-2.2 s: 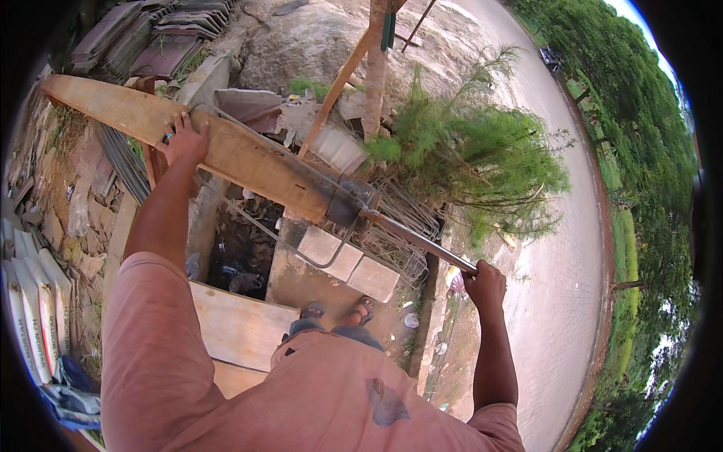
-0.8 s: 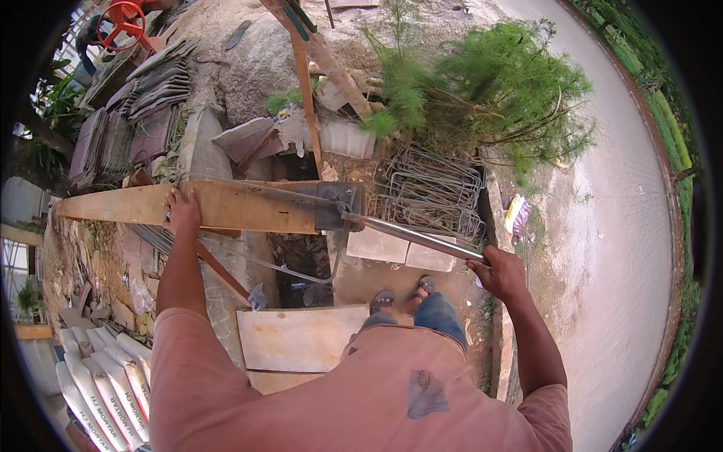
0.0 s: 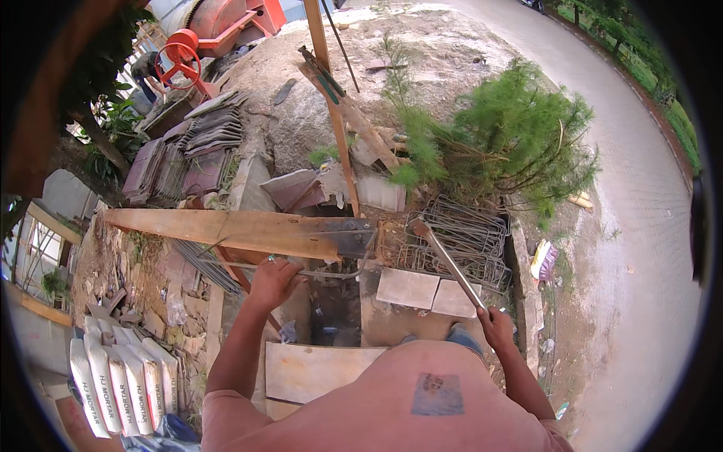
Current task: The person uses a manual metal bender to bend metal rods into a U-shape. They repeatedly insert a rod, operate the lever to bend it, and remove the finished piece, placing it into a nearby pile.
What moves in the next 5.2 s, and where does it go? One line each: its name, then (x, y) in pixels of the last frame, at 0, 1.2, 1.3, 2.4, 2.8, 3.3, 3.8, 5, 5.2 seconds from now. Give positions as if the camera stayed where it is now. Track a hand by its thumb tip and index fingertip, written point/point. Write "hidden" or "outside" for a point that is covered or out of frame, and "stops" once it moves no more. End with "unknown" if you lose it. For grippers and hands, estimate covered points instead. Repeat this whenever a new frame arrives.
steel pipe bending lever: (450, 264) (464, 268) (462, 266) (321, 163) (333, 182) (324, 166) (325, 163) (437, 195) (433, 197)
bent metal rod: (339, 275) (351, 265) (354, 265) (379, 259) stops
left hand: (303, 280)/(299, 267) (294, 274)/(297, 288) (295, 273)/(299, 289) (310, 265)/(313, 283) stops
right hand: (478, 310)/(488, 323) (502, 290)/(512, 294) (498, 288)/(509, 291) (359, 142)/(362, 127) (357, 142)/(357, 126) (351, 140)/(357, 124) (357, 138)/(361, 124) (456, 168)/(456, 161) (451, 165)/(450, 158)

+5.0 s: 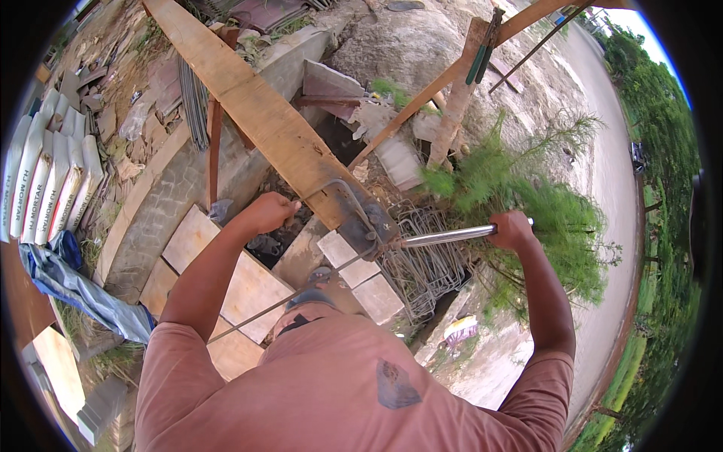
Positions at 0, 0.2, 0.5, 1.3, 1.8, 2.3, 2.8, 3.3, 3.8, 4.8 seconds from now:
steel pipe bending lever: (454, 236) (450, 233) (448, 233) (440, 218) (412, 307) (392, 329) (389, 321) (379, 409) (349, 429) (393, 393)
bent metal rod: (364, 255) (363, 254) (362, 255) (321, 237) (306, 223) (321, 225) (309, 252) (352, 295) (383, 320) hidden
left hand: (300, 204)/(285, 223) (300, 205)/(285, 224) (299, 205)/(285, 224) (288, 184)/(274, 197) (297, 169)/(282, 177) (310, 169)/(301, 174) (290, 176)/(281, 196) (349, 271)/(332, 270) (390, 291)/(377, 297) (320, 331)/(308, 317)
right hand: (491, 235)/(495, 229) (490, 228)/(494, 223) (486, 229)/(491, 222) (476, 214)/(480, 212) (416, 329)/(423, 330) (387, 359)/(387, 365) (389, 358)/(395, 362) (368, 418)/(365, 421) (338, 441)/(333, 443) (361, 423)/(362, 426)

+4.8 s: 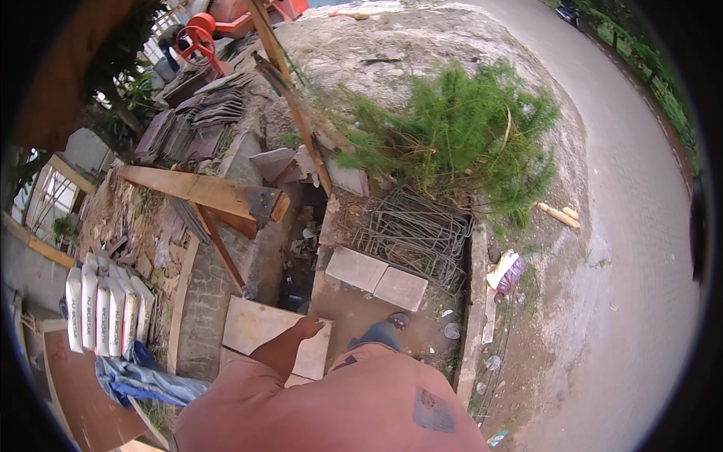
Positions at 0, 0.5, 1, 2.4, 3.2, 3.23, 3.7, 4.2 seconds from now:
steel pipe bending lever: (454, 366) (457, 321) (312, 270) (244, 202) (234, 202) (234, 202) (234, 202) hidden
left hand: (327, 325)/(320, 322) (327, 332)/(323, 328) (270, 312)/(272, 315) (291, 357)/(293, 362) (297, 418)/(308, 418) (293, 420)/(305, 418) outside/(166, 428) (380, 410)/(384, 414)
right hand: (451, 419)/(455, 423) (462, 341)/(467, 349) (351, 282)/(371, 277) (281, 215)/(273, 199) (185, 130)/(191, 104) (165, 125)/(170, 97) (286, 347)/(285, 341) (290, 301)/(291, 299)

